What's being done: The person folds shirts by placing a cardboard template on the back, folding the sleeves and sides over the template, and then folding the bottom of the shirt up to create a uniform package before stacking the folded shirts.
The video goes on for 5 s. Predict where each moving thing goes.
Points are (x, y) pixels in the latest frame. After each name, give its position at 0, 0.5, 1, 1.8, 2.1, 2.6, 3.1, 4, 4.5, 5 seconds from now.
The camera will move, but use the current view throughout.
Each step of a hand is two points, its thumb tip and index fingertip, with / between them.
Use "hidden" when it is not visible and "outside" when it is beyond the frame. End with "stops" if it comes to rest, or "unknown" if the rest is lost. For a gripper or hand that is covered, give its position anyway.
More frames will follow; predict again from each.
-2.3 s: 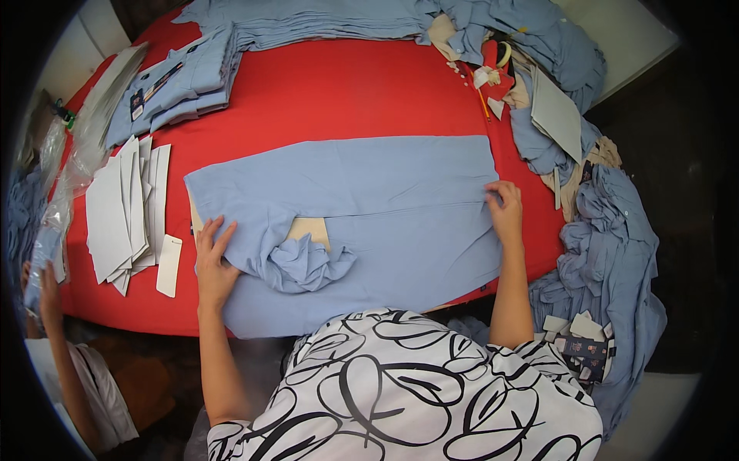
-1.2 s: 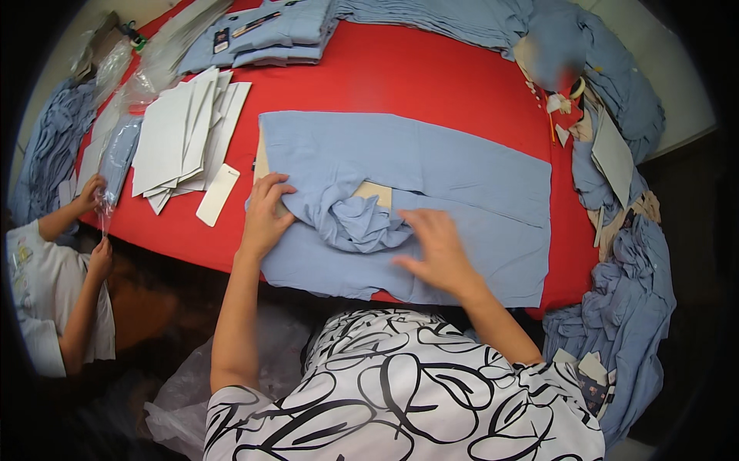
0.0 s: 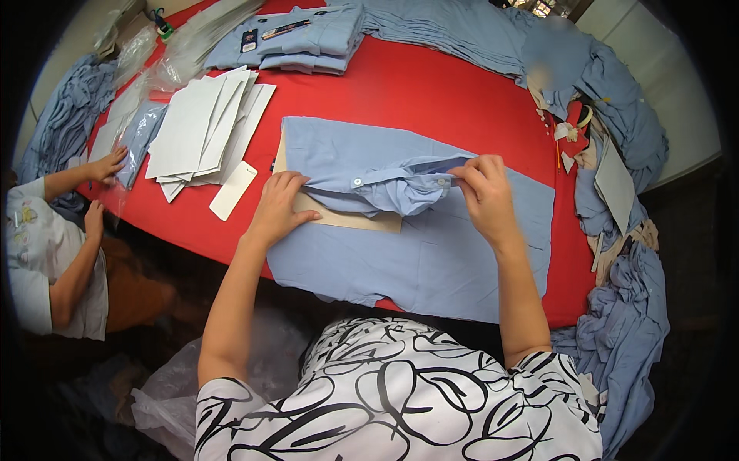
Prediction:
light blue buttoned shirt: (410, 221) (412, 224) (397, 191) (423, 190) (413, 193) (384, 174) (372, 169) (406, 189) (418, 198) (420, 197)
left hand: (316, 215)/(307, 178) (315, 214)/(305, 190) (303, 190)/(291, 184) (292, 164)/(284, 157) (289, 168)/(280, 161) (300, 164)/(290, 160) (302, 162)/(293, 162) (355, 173)/(346, 141) (416, 193)/(422, 163) (415, 194)/(426, 170)
right hand: (462, 185)/(457, 171) (347, 312)/(341, 305) (432, 188)/(437, 179) (544, 216)/(551, 208) (524, 221)/(544, 212) (387, 75)/(399, 72) (370, 125)/(349, 116) (513, 216)/(525, 204) (532, 247)/(544, 253) (538, 251)/(544, 245)

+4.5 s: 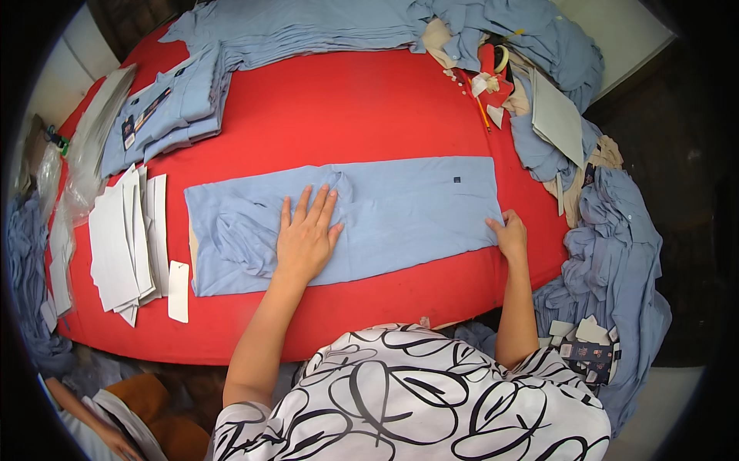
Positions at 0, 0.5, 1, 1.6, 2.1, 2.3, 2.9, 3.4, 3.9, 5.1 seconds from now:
light blue buttoned shirt: (346, 225) (348, 224) (308, 226) (305, 227) (307, 226) (307, 230) (309, 227) (270, 235) (249, 239) (276, 259)
left hand: (338, 228)/(332, 195) (338, 229)/(340, 199) (300, 224)/(302, 206) (345, 224)/(349, 207) (411, 186)/(424, 185) (401, 179)/(409, 178) (340, 244)/(342, 227) (331, 208)/(313, 207) (212, 235)/(199, 233) (228, 259)/(220, 268)
right hand: (487, 220)/(501, 219) (494, 222)/(499, 213) (360, 260)/(350, 232) (423, 211)/(419, 201) (424, 212)/(426, 208) (429, 224)/(430, 218) (412, 212)/(405, 206) (379, 257)/(355, 236) (309, 229)/(302, 221) (329, 252)/(335, 233)

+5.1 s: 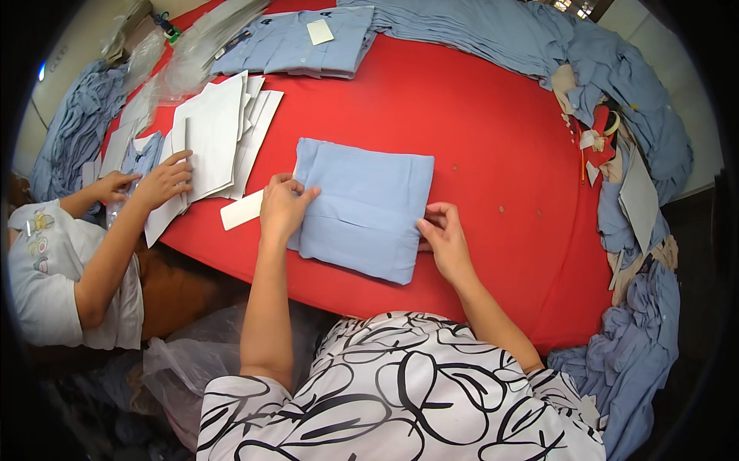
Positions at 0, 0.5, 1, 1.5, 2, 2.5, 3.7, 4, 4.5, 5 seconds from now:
light blue buttoned shirt: (361, 210) (453, 216) (439, 221) (436, 196) (433, 197) (434, 198) (434, 197) (435, 200) (444, 206) (449, 238)
tan cardboard sheet: hidden (432, 287) (422, 289) (432, 262) (429, 262) (430, 262) (432, 266) (432, 269) (449, 276) (487, 174)
left hand: (314, 191)/(301, 196) (419, 259)/(406, 255) (442, 160)/(435, 150) (386, 214)/(373, 200) (380, 221)/(380, 220) (386, 226)/(380, 230) (388, 236)/(373, 224) (378, 246)/(361, 231) (408, 240)/(392, 199) (400, 150)/(406, 138)
right hand: (416, 225)/(427, 211) (477, 162)/(476, 157) (464, 167)/(464, 172) (486, 236)/(489, 226) (476, 237)/(476, 237) (473, 235)/(473, 235) (455, 252)/(473, 246) (460, 260)/(485, 256) (469, 279)/(472, 262) (526, 182)/(520, 171)

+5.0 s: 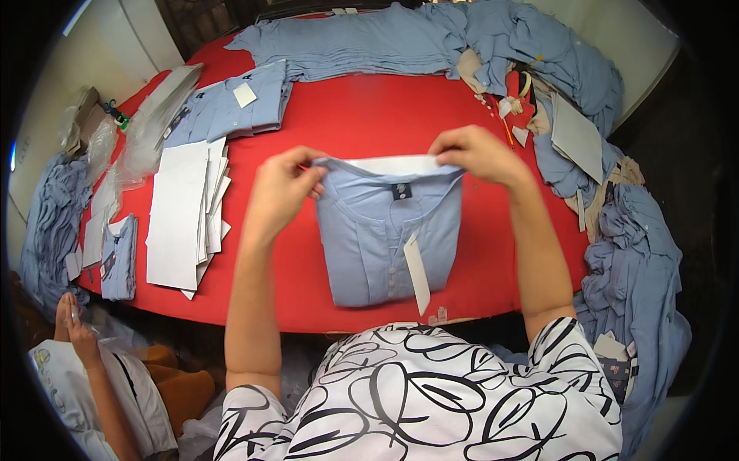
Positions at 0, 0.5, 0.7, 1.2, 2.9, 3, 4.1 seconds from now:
light blue buttoned shirt: (388, 233) (387, 237) (385, 235) (389, 236) (261, 93) (257, 96) (251, 94)
tan cardboard sheet: (395, 166) (385, 179) (381, 178) (388, 177) hidden hidden hidden
left hand: (322, 172)/(326, 162) (337, 185)/(335, 183) (335, 181)/(331, 179) (400, 228)/(382, 228) (228, 62)/(226, 60) (231, 77)/(229, 76) (304, 125)/(308, 117)
right hand: (440, 163)/(434, 157) (433, 177)/(433, 172) (429, 181)/(428, 177) (434, 191)/(427, 184) (284, 62)/(281, 52) (283, 72)/(279, 60) (371, 50)/(374, 47)

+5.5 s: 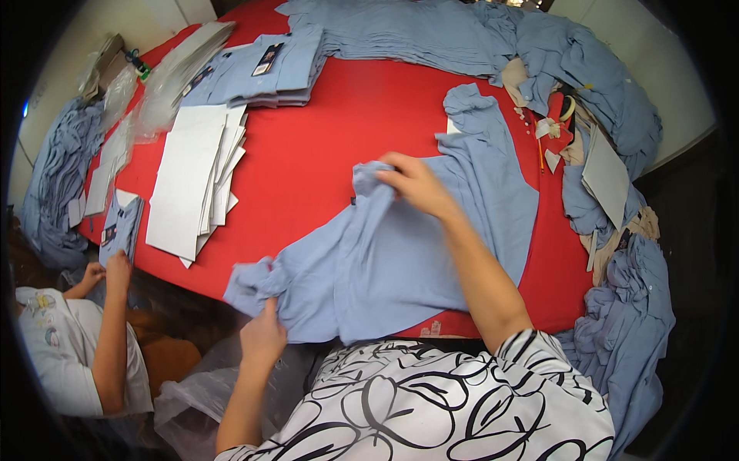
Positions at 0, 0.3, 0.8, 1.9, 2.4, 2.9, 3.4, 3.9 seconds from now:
light blue buttoned shirt: (410, 248) (455, 264) (450, 258) (417, 293) (418, 198) (397, 212) stops
left hand: (277, 325)/(273, 294) (282, 305)/(274, 285) (424, 186)/(421, 181) (250, 219)/(269, 198) (337, 56)/(323, 30) (278, 144)/(263, 130) (262, 129)/(252, 126) (248, 223)/(234, 226)
right hand: (387, 178)/(385, 170) (618, 350)/(612, 338) (480, 223)/(492, 208) (639, 402)/(643, 392) (555, 135)/(564, 127) (493, 194)/(511, 180) (488, 149)/(500, 133) (513, 216)/(529, 200)

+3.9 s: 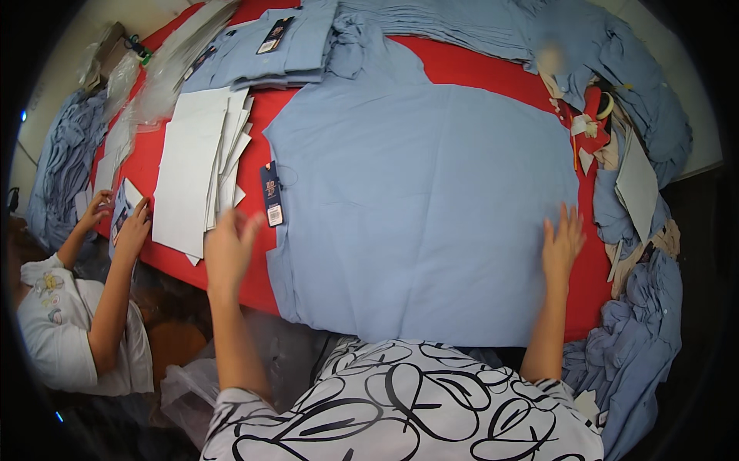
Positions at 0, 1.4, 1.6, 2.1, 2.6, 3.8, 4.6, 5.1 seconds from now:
tan cardboard sheet: (636, 187) (636, 187) (636, 187) (644, 184) (642, 178) (406, 113) (308, 207) (321, 210)
left hand: (260, 217)/(245, 219) (242, 266)/(232, 261) (303, 244)/(302, 228) (256, 193)/(255, 170) (257, 199)/(259, 177) (251, 197)/(240, 183) (286, 258)/(285, 247) (259, 210)/(260, 197)
right hand: (547, 220)/(564, 203) (557, 320)/(569, 317) (551, 282)/(568, 269) (619, 176)/(642, 176) (625, 174)/(633, 174) (541, 125)/(526, 89) (378, 147)/(363, 141) (397, 152)/(380, 145)

